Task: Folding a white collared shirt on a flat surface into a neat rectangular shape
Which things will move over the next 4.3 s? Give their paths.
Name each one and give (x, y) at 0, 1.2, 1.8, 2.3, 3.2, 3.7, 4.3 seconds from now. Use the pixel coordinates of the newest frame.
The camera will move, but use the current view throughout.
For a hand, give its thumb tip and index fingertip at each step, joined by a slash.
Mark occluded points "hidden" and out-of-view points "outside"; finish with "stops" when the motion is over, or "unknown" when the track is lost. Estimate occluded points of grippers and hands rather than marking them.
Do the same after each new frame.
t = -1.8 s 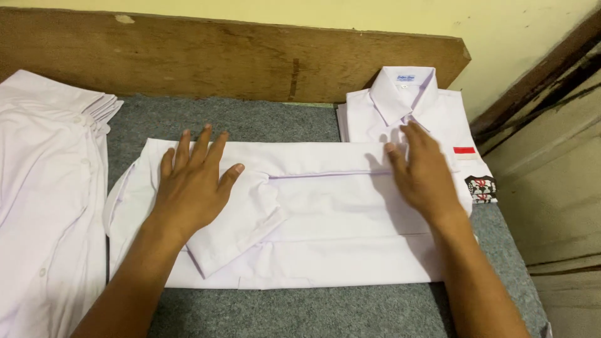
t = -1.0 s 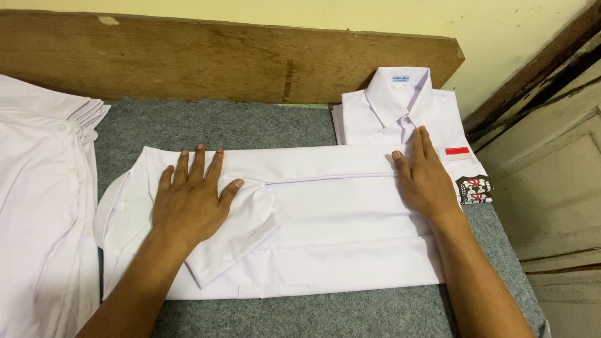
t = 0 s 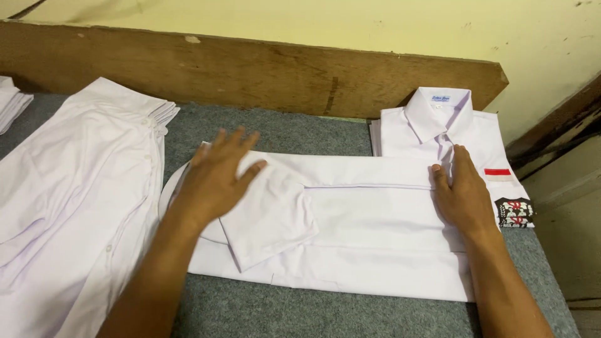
white short-sleeved collared shirt: (317, 223) (326, 220) (317, 218) (322, 219) (336, 221) (333, 202) (334, 204)
left hand: (263, 163)/(256, 131) (210, 135)/(208, 151) (215, 153)/(213, 147) (215, 154)/(207, 144) (188, 190)/(176, 167) (200, 141)/(197, 113) (340, 183)/(360, 157)
right hand: (436, 166)/(448, 155) (489, 163)/(497, 161) (490, 159)/(494, 158) (478, 163)/(490, 168) (486, 167)/(498, 174) (493, 170)/(499, 165) (494, 181)/(495, 174)

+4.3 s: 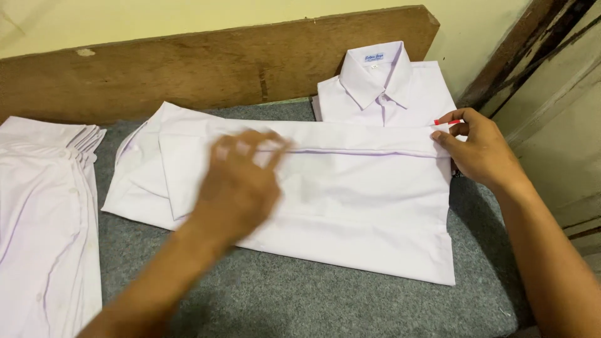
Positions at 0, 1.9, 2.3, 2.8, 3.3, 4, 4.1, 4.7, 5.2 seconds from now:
white short-sleeved collared shirt: (286, 192) (276, 319) (242, 240) (241, 193) (241, 196) (231, 196) (231, 197) (236, 203) (236, 208)
left hand: (268, 173)/(283, 140) outside (104, 224)/(100, 207) (130, 170)/(131, 156) (138, 170)/(129, 160) (217, 296)/(224, 279) (215, 296)/(212, 327) (215, 295)/(203, 334) (214, 296)/(204, 334)
right hand: (436, 133)/(438, 125) outside/(461, 292) (327, 158)/(308, 138) (257, 97)/(266, 101) (252, 108)/(263, 104) (326, 199)/(329, 195) (329, 196)/(331, 194) (331, 204)/(344, 214) (331, 202)/(352, 213)

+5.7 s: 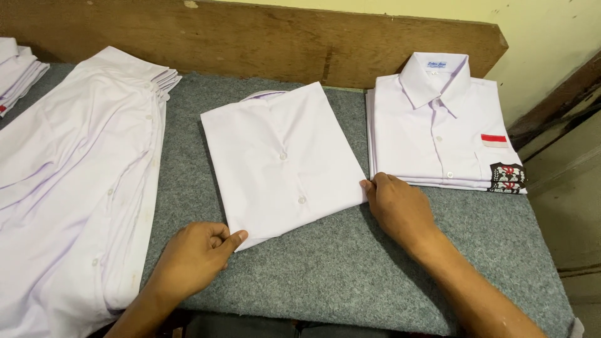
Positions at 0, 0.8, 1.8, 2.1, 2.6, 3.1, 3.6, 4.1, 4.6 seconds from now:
left hand: (246, 234)/(227, 261) (244, 105)/(244, 97) (256, 87)/(254, 108) (257, 93)/(259, 111) (270, 88)/(266, 94) (263, 103)/(262, 100) (265, 108)/(259, 106) (263, 103)/(256, 104) (257, 97)/(256, 99)
right hand: (365, 185)/(381, 194) (281, 135)/(289, 142) (277, 140)/(278, 132) (272, 138)/(277, 137) (279, 134)/(283, 140) (278, 135)/(283, 132) (276, 137)/(279, 128) (249, 148)/(255, 134) (248, 146)/(253, 128)

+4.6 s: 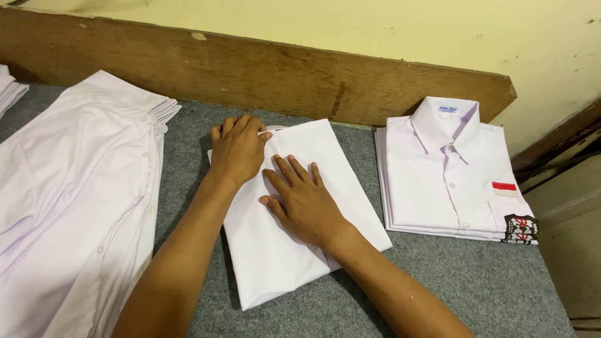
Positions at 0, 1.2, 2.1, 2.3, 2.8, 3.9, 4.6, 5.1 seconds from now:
white short-sleeved collared shirt: (295, 212) (292, 202) (289, 203) (290, 204) (290, 206) (270, 173) (273, 202) (291, 271)
left hand: (265, 135)/(264, 136) (217, 145)/(212, 149) (273, 301)/(285, 257) (264, 307)/(268, 256) (229, 239)/(222, 201) (205, 126)/(199, 122) (179, 253)/(186, 222) outside
right hand: (261, 196)/(263, 173) (323, 121)/(326, 120) (277, 196)/(271, 170) (279, 191)/(277, 170) (282, 202)/(275, 175) (307, 107)/(310, 110) (446, 222)/(434, 197) outside

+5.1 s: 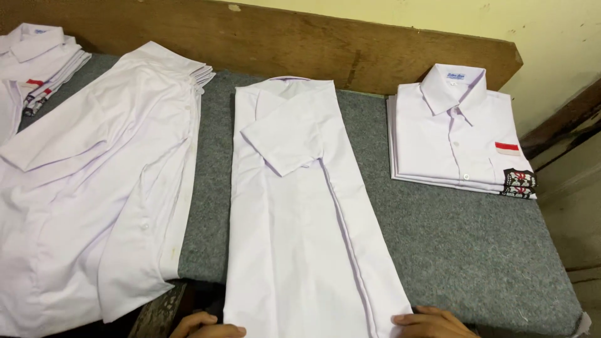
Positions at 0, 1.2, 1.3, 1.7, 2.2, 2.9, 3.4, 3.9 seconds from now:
white short-sleeved collared shirt: (305, 216) (303, 216) (302, 213) (301, 206) stops
left hand: (230, 337)/(244, 334) (233, 337)/(239, 329) (233, 316)/(238, 316) (237, 281)/(236, 281) (237, 273)/(235, 278) (234, 283)/(225, 259) (256, 305)/(281, 275) (254, 304)/(281, 275)
right hand: outside/(401, 337) (407, 324)/(397, 303) (400, 301)/(393, 280) (380, 265)/(373, 251) (379, 261)/(381, 244) (298, 336)/(291, 295) (330, 323)/(302, 287) (326, 310)/(310, 270)

